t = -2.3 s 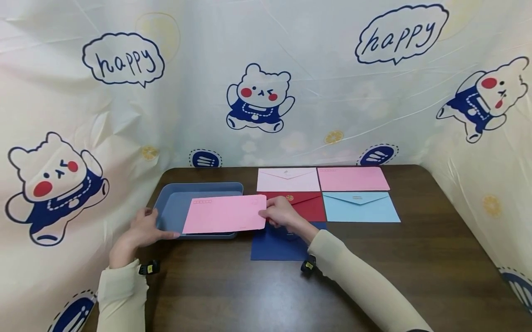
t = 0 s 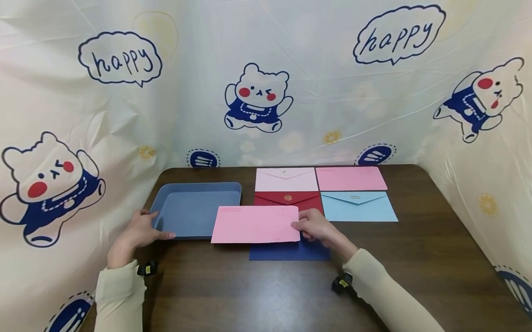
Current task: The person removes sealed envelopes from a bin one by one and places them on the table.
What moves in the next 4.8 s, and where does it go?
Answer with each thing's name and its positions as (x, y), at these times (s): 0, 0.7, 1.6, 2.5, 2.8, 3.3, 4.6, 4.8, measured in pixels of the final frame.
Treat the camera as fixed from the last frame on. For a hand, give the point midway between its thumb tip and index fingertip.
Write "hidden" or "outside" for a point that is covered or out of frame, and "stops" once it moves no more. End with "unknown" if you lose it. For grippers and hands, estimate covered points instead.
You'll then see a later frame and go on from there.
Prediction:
pink envelope: (256, 224) (268, 227) (287, 232) (310, 240) (318, 241) (333, 244) (372, 244) (375, 242)
right hand: (287, 227) (299, 230) (315, 234) (338, 242) (346, 242) (362, 243) (402, 249) (406, 248)

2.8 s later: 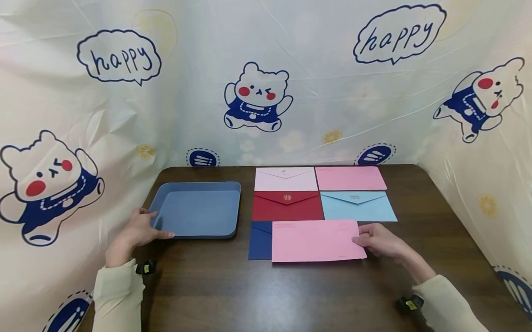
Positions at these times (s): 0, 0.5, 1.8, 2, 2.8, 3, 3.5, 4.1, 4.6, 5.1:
pink envelope: (318, 241) (332, 243) (371, 244) (374, 242) (375, 245) (374, 244) (373, 245) (372, 244) stops
right hand: (346, 242) (361, 243) (401, 249) (405, 248) (406, 247) (402, 245) (402, 244) (403, 239) (369, 257) (365, 260)

